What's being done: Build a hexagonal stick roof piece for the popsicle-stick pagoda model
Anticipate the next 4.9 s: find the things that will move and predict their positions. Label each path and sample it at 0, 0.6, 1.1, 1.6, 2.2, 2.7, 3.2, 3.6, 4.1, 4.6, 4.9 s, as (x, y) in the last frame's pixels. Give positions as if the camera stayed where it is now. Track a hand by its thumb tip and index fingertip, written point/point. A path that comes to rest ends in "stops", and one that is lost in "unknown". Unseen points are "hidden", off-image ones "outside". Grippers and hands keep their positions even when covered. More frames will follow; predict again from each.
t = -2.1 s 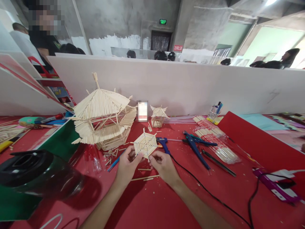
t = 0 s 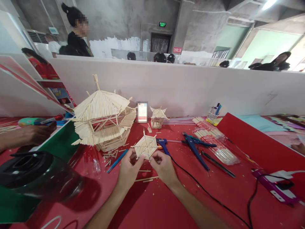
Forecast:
hexagonal stick roof piece: (146, 147) (147, 148) (142, 145) (138, 150) (140, 155) (142, 156) stops
short wooden stick: (144, 171) (144, 171) (144, 171) (144, 171) (144, 168) stops
left hand: (145, 155)/(142, 153) (144, 156)/(142, 153) (140, 151)/(138, 149) (134, 153)/(134, 146) (133, 156)/(135, 149) (138, 155)/(140, 155) (141, 161)/(143, 163) (137, 161)/(140, 164) (136, 162)/(137, 164) (138, 164)/(137, 164) (137, 167)/(137, 164)
right hand: (150, 157)/(150, 161) (148, 156)/(149, 159) (151, 154)/(153, 158) (155, 163)/(152, 163) (149, 167)/(147, 168) (150, 161)/(147, 163) (150, 159)/(147, 161) (149, 162)/(148, 163) (150, 165)/(148, 167) stops

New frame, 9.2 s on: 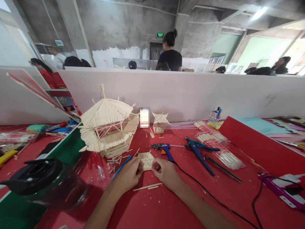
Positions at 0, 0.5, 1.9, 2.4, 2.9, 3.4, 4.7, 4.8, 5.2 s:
blue hot glue gun: (165, 148) (165, 148) (165, 148) (165, 148) (165, 148) (165, 148) (165, 148) (165, 147) (165, 140)
left hand: (140, 170)/(142, 169) (141, 169)/(142, 169) (140, 170)/(142, 169) (142, 169)/(142, 169) (141, 169)/(142, 168) (140, 169)/(142, 168) (139, 161)/(142, 165) stops
right hand: (155, 169)/(152, 168) (155, 169)/(154, 168) (154, 169)/(153, 168) (153, 169)/(153, 168) (153, 169)/(153, 168) (154, 169)/(153, 168) (167, 153)/(171, 153) (167, 154)/(172, 156) (165, 148)/(166, 150)

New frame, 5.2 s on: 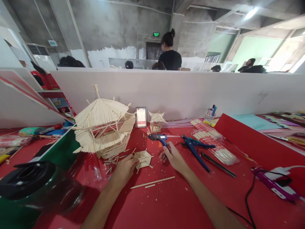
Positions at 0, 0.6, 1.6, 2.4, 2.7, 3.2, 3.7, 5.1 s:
blue hot glue gun: (161, 139) (167, 144) (160, 172) (159, 171) (159, 172) (160, 170) (161, 169) (170, 163)
right hand: (162, 147)/(163, 149) (166, 155)/(165, 153) (154, 174)/(160, 176) (154, 174)/(158, 175) (153, 174)/(159, 176) (154, 172)/(158, 175) (155, 172)/(159, 175) (164, 164)/(163, 166)

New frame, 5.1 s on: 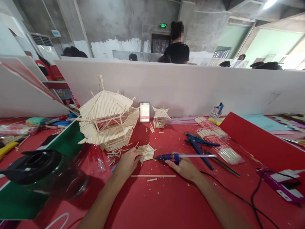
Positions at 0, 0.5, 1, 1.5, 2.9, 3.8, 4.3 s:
blue hot glue gun: (172, 158) (173, 157) (173, 158) (172, 157) (177, 148) (175, 139) (168, 137)
right hand: (166, 159)/(165, 160) (167, 159)/(164, 159) (168, 159)/(165, 160) (167, 159)/(165, 160) (177, 150)/(168, 155) (173, 147)/(173, 148) (168, 142)/(172, 140)

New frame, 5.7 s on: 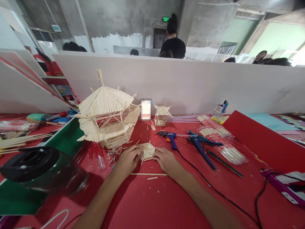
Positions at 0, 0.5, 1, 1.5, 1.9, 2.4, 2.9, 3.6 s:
left hand: (141, 154)/(146, 150) (141, 154)/(146, 151) (145, 157)/(144, 152) (146, 157)/(144, 153) (146, 157)/(144, 152) (146, 156)/(145, 152) (145, 156)/(145, 151) (134, 155)/(145, 152)

